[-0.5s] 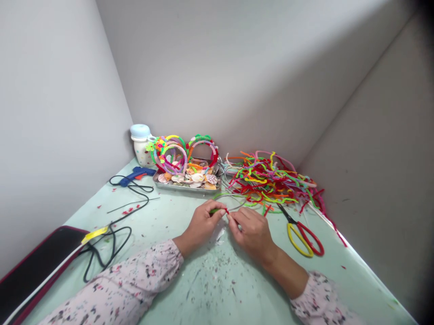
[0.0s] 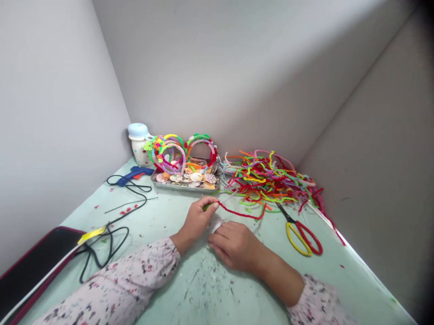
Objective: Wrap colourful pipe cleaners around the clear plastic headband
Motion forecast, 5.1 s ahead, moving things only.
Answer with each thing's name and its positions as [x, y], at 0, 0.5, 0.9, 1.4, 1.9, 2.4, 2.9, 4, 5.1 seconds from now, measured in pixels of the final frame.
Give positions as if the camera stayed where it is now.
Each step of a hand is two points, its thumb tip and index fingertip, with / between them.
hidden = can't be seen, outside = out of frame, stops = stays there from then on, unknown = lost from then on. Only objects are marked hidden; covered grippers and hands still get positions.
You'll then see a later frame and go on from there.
thin headband partly wrapped in green: [210, 205] [217, 210] stops
red pipe cleaner: [244, 215] [275, 235] [266, 234] [265, 240] [263, 236] [261, 233] [257, 227] [256, 215] [250, 202]
left hand: [218, 205]/[220, 204] [222, 209]/[225, 209] [223, 212]/[226, 210] [221, 212]/[224, 212] stops
right hand: [217, 242]/[214, 242] [233, 214]/[227, 209] [232, 213]/[227, 208] [231, 214]/[227, 210] [230, 214]/[227, 213] [230, 215]/[226, 213] [230, 217]/[227, 215] [232, 216]/[226, 213] [230, 216]/[229, 217]

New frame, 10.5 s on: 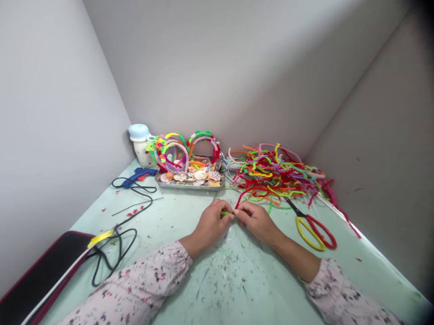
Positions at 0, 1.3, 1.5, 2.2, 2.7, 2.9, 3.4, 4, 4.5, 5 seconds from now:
red pipe cleaner: [247, 191] [243, 191] [242, 191] [244, 190] [243, 190] [242, 190] [239, 192] stops
right hand: [236, 211]/[240, 220] [236, 211]/[239, 219] [236, 211]/[239, 219] [238, 207]/[240, 218] [238, 210]/[240, 219] [238, 210]/[241, 220] [237, 210]/[239, 209] [238, 211]/[234, 209] stops

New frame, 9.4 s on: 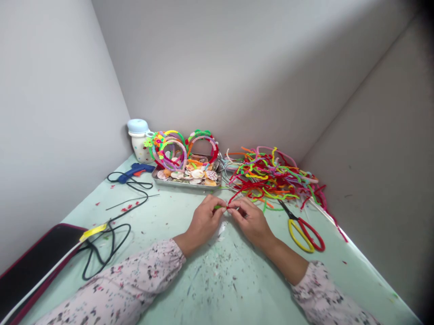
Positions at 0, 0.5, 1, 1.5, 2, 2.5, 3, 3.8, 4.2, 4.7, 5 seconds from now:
red pipe cleaner: [235, 195] [235, 195] [236, 196] [236, 197] [236, 197] [236, 199] [238, 198] [228, 208] stops

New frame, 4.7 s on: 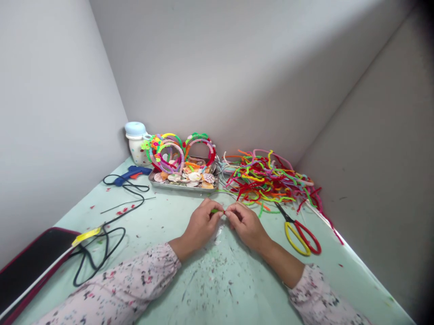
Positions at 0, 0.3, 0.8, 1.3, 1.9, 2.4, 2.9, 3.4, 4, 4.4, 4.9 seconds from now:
red pipe cleaner: [225, 212] [225, 212] [225, 212] [227, 212] [226, 213] [226, 216] [227, 215] [228, 217] [227, 216] [227, 218] [228, 221]
right hand: [229, 212]/[227, 216] [230, 212]/[228, 218] [229, 212]/[228, 216] [235, 209]/[232, 205] [233, 211]/[231, 207] [233, 211]/[229, 210] [233, 211]/[229, 209] [233, 211]/[229, 210] [233, 212]/[229, 210] [232, 213]/[229, 212] [232, 213]/[228, 215]

